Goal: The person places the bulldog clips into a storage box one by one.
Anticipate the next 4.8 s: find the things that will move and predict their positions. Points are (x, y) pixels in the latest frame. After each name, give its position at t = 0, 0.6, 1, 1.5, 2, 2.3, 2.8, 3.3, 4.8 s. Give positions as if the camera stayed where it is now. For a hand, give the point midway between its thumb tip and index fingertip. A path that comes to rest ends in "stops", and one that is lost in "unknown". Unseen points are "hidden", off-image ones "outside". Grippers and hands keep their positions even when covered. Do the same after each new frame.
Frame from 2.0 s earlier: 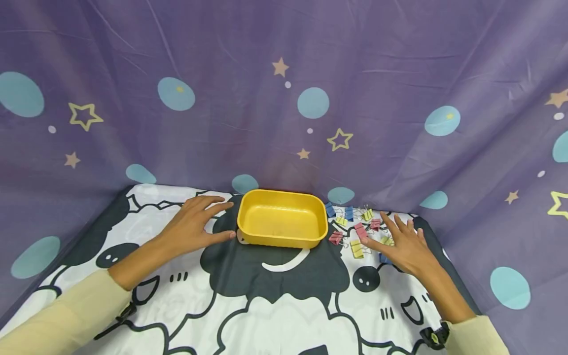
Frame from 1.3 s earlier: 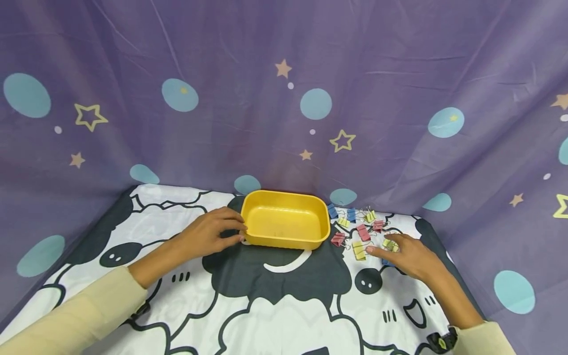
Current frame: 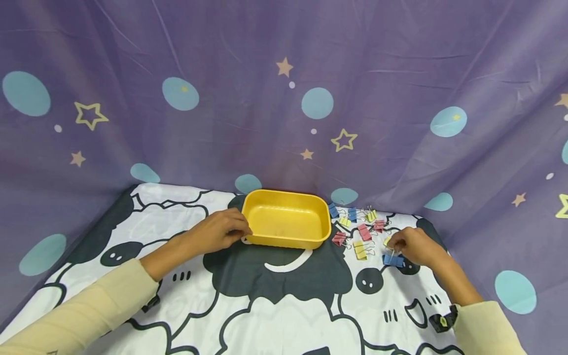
blue bulldog clip: (393, 260) (395, 263) (395, 264) (393, 266) (386, 254) (380, 248) (386, 245) (385, 234) (343, 211)
right hand: (387, 248) (390, 253) (392, 253) (391, 255) (388, 246) (383, 239) (388, 236) (387, 224) (344, 201)

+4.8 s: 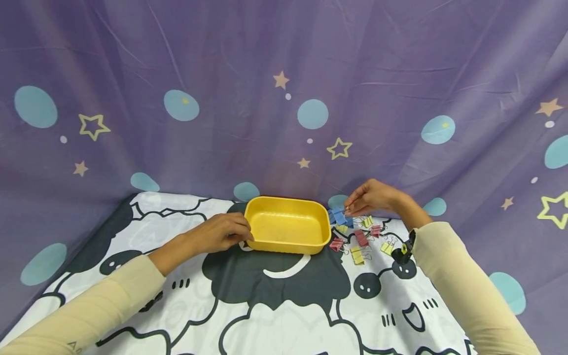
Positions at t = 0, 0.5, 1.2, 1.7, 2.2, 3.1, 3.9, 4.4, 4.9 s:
blue bulldog clip: (339, 216) (324, 215) (303, 216) (292, 220) (280, 226) (259, 234) stops
right hand: (340, 206) (326, 205) (304, 207) (293, 211) (280, 217) (286, 211) (313, 202) (322, 199) (332, 204)

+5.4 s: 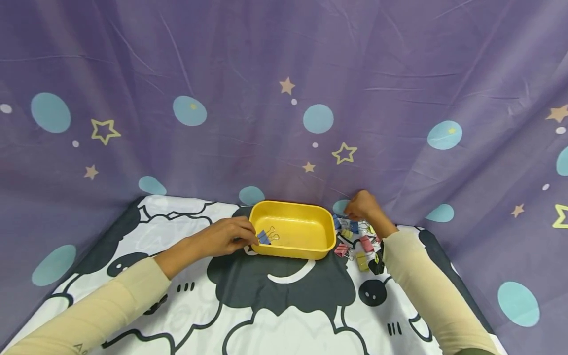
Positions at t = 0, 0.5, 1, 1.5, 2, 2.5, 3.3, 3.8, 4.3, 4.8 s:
blue bulldog clip: (337, 224) (337, 222) (337, 222) (342, 217) (344, 213) (333, 207) (307, 207) (298, 211) (287, 215) (276, 221)
right hand: (340, 213) (336, 214) (335, 213) (343, 207) (346, 201) (335, 195) (309, 196) (298, 201) (287, 205) (276, 211)

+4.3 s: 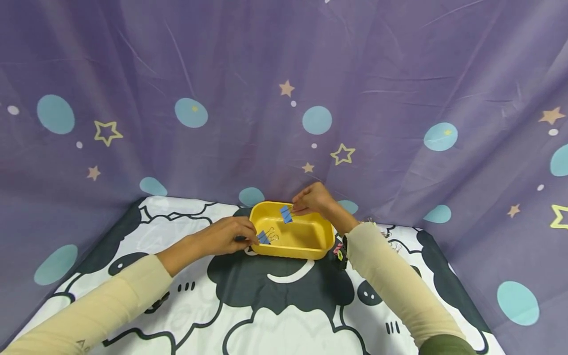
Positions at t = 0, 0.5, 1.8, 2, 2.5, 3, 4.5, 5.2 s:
blue bulldog clip: (287, 215) (276, 221) (267, 224) stops
right hand: (287, 205) (276, 211) (286, 206) (292, 203) (307, 201) (319, 205) (343, 248) (342, 249)

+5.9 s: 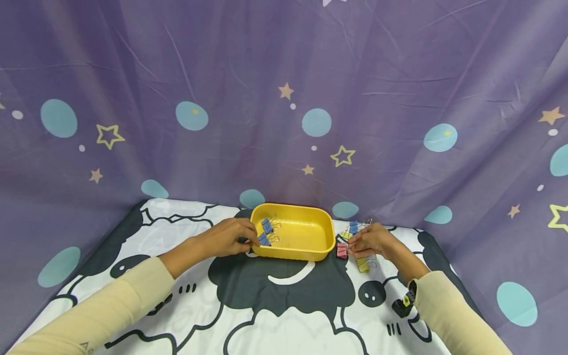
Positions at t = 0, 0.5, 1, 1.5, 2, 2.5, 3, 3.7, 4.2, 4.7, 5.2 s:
pink bulldog clip: (343, 251) (346, 245) (345, 237) (345, 229) (344, 223) (336, 216) (320, 219) (306, 226) (295, 230) (284, 236) (274, 238)
right hand: (345, 247) (348, 239) (348, 232) (348, 224) (346, 216) (338, 209) (321, 211) (305, 219) (292, 222) (281, 225) (285, 224)

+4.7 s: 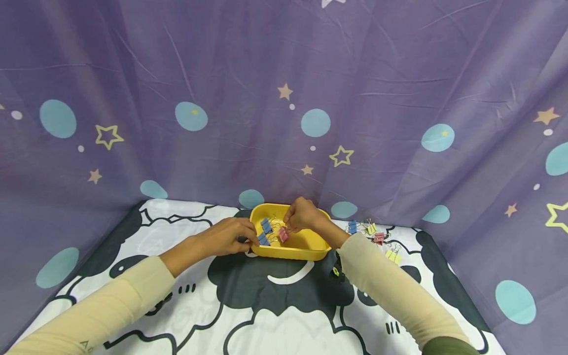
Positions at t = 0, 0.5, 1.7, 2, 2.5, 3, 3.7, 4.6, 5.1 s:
yellow bulldog clip: (361, 263) (361, 263) (361, 263) (361, 263) (361, 263) (361, 263) (361, 263) (361, 263) (358, 251)
right hand: (281, 225) (284, 223) (320, 218) (331, 224) (349, 234) (367, 244) (366, 257) (363, 254) (361, 244)

